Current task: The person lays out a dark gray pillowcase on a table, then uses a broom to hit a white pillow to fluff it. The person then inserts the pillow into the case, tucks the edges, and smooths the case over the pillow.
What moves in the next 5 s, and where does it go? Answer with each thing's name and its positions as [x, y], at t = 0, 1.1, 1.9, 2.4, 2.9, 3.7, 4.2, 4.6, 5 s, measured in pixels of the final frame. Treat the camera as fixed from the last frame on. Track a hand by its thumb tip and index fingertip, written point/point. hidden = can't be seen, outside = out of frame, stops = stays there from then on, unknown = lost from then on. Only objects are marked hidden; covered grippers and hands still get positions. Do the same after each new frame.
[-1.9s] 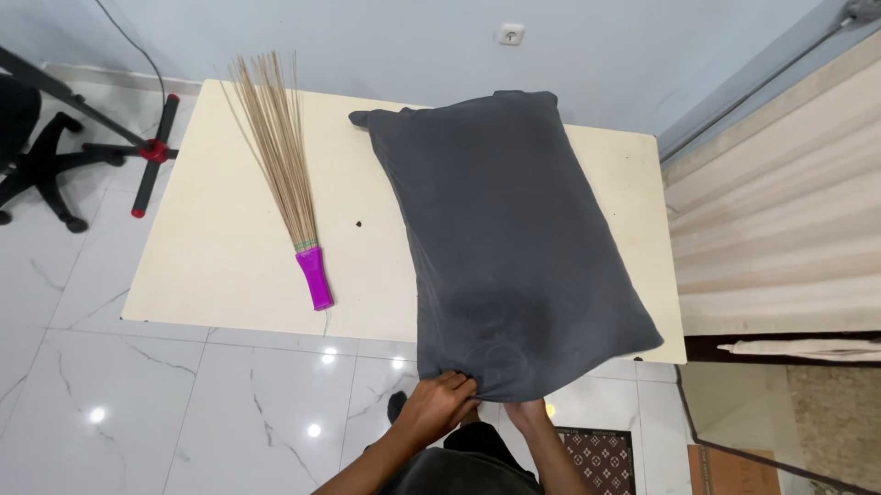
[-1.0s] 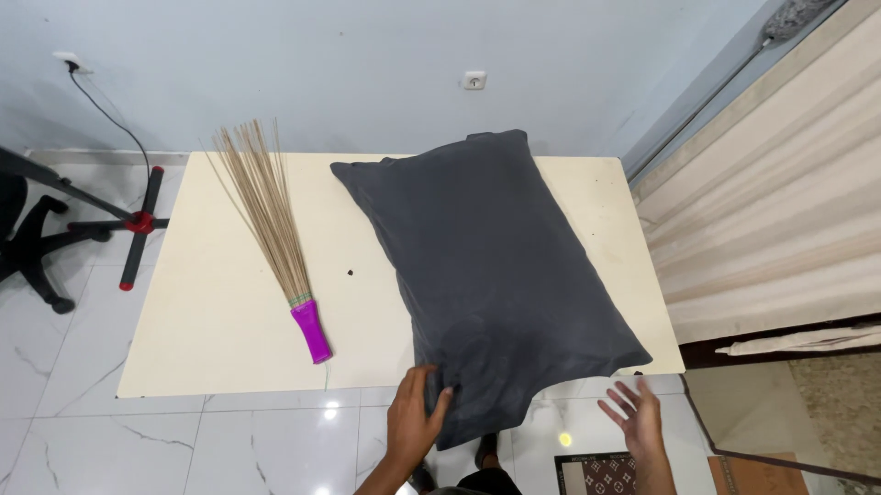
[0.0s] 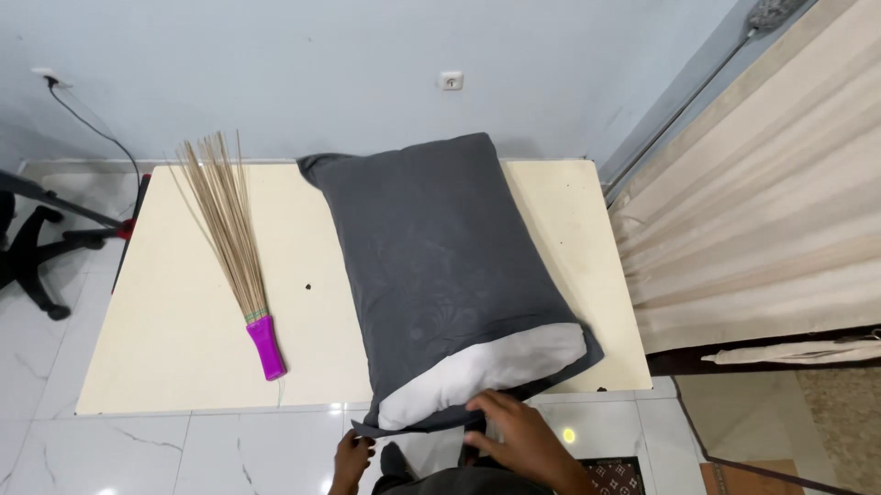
dark gray pillowcase: [443, 264] [414, 279] [416, 281] [421, 274] [437, 267] [433, 276] [413, 276] [396, 274] [400, 279]
white pillow: [482, 368] [535, 360] [533, 362] [424, 426] [501, 368] [484, 380] [528, 352] [503, 353] [520, 340]
left hand: [370, 436]/[368, 430] [423, 434]/[420, 434] [520, 325]/[524, 318] [571, 350]/[575, 342] [486, 389]/[479, 365] [403, 407]/[403, 394] [415, 445]/[421, 416] [430, 421]/[422, 401] [473, 362]/[473, 341]
right hand: [461, 446]/[466, 417] [446, 377]/[446, 372] [524, 359]/[524, 352] [525, 352]/[509, 353] [509, 363]/[503, 358] [431, 400]/[426, 398] [428, 364]/[424, 357] [463, 373]/[452, 377] [486, 355]/[483, 349]

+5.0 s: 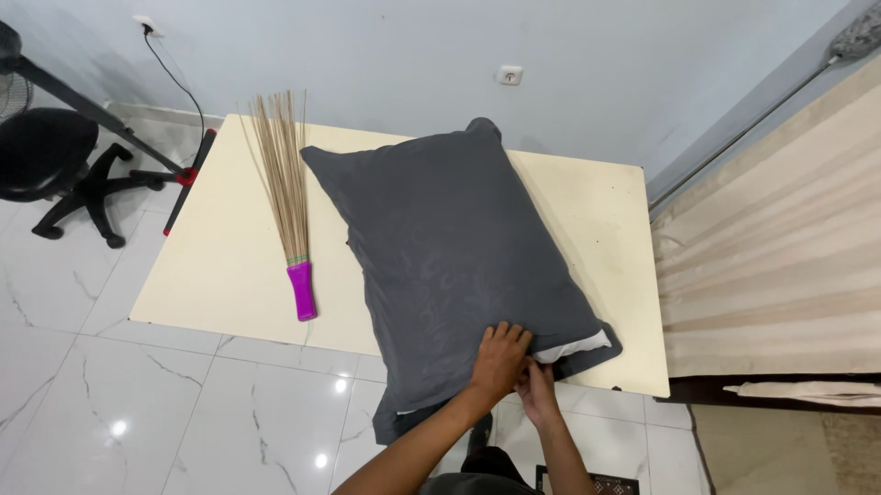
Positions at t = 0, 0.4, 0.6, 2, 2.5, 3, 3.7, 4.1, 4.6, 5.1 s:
dark gray pillowcase: [457, 264] [466, 262] [464, 262] [447, 262] [440, 269] [475, 250] [516, 264] [506, 267] [511, 265] [504, 270]
white pillow: [570, 346] [575, 349] [579, 344] [451, 390] [491, 383] [526, 395] hidden hidden hidden hidden
left hand: [522, 358]/[525, 337] [532, 341]/[528, 334] [546, 345]/[543, 342] [550, 349]/[552, 344] [403, 348]/[364, 339] [415, 355]/[401, 343] [517, 391]/[506, 345] [526, 391]/[534, 378] [555, 417]/[560, 395] [611, 378]/[616, 365]
right hand: [528, 356]/[526, 350] [526, 353]/[528, 342] [524, 351]/[520, 344] [550, 336]/[533, 335] [601, 289]/[597, 293] [549, 265]/[550, 262] [524, 418]/[519, 415] [522, 391]/[514, 384] [563, 401]/[553, 387] [589, 378]/[604, 367]

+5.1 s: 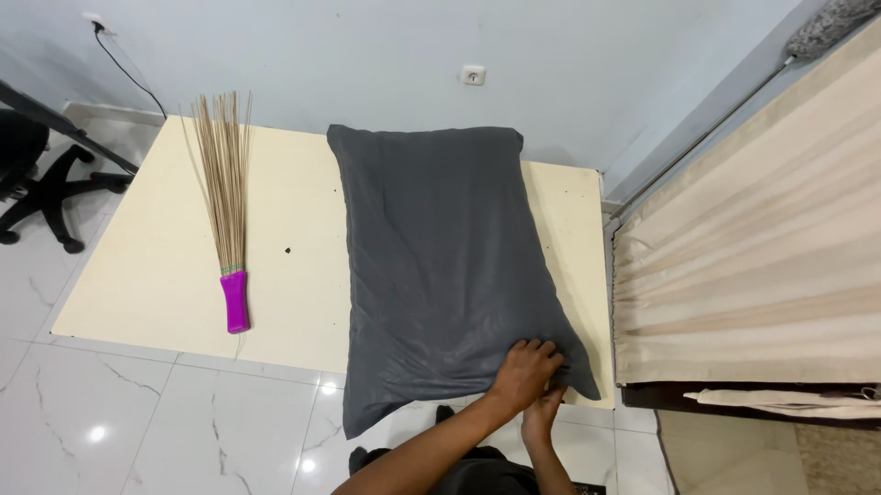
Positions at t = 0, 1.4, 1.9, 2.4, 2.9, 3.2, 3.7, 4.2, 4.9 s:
dark gray pillowcase: [452, 268] [455, 272] [474, 277] [473, 260] [466, 223] [479, 247] [458, 264] [475, 252] [467, 256]
white pillow: hidden hidden hidden hidden [517, 368] [486, 347] [488, 355] [568, 367] [484, 375]
left hand: [548, 376]/[553, 363] [405, 418]/[414, 402] [398, 438]/[404, 430] [450, 399]/[430, 344] [460, 420]/[469, 402] [375, 403]/[378, 390] [454, 383]/[455, 364] [486, 366]/[486, 364] [571, 340]/[576, 321]
right hand: [535, 374]/[553, 363] [460, 373]/[432, 372] [503, 390]/[496, 380] [570, 322]/[578, 318] [411, 367]/[407, 351] [442, 395]/[446, 386] [505, 359]/[499, 357] [510, 349]/[505, 345] [571, 343]/[576, 343]

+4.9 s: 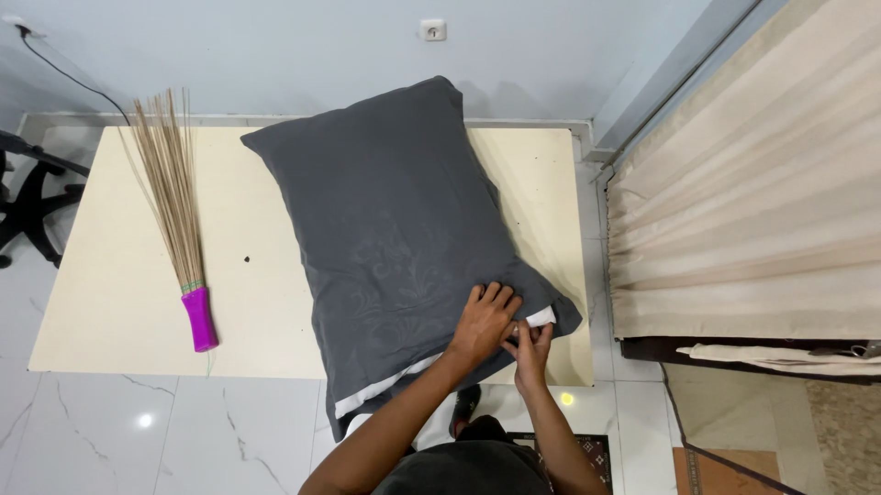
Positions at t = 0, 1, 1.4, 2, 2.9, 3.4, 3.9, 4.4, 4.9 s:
dark gray pillowcase: [399, 241] [403, 236] [410, 240] [383, 243] [440, 258] [432, 247] [418, 256] [416, 258] [416, 249]
white pillow: [427, 364] [428, 358] [440, 360] [481, 340] [450, 350] [438, 357] [419, 376] [416, 380] [435, 372]
left hand: [509, 321]/[513, 301] [391, 376]/[390, 355] [367, 384]/[365, 378] [360, 436]/[357, 428] [518, 342]/[511, 349] [507, 335]/[510, 341] [503, 371]/[505, 371] [496, 363]/[497, 354] [513, 337]/[524, 315]
right hand: [522, 319]/[530, 317] [453, 373]/[447, 371] [393, 373]/[388, 363] [414, 384]/[420, 368] [497, 334]/[493, 336] [488, 343]/[483, 349] [488, 352]/[480, 362] [502, 356]/[507, 340] [528, 347]/[525, 337]

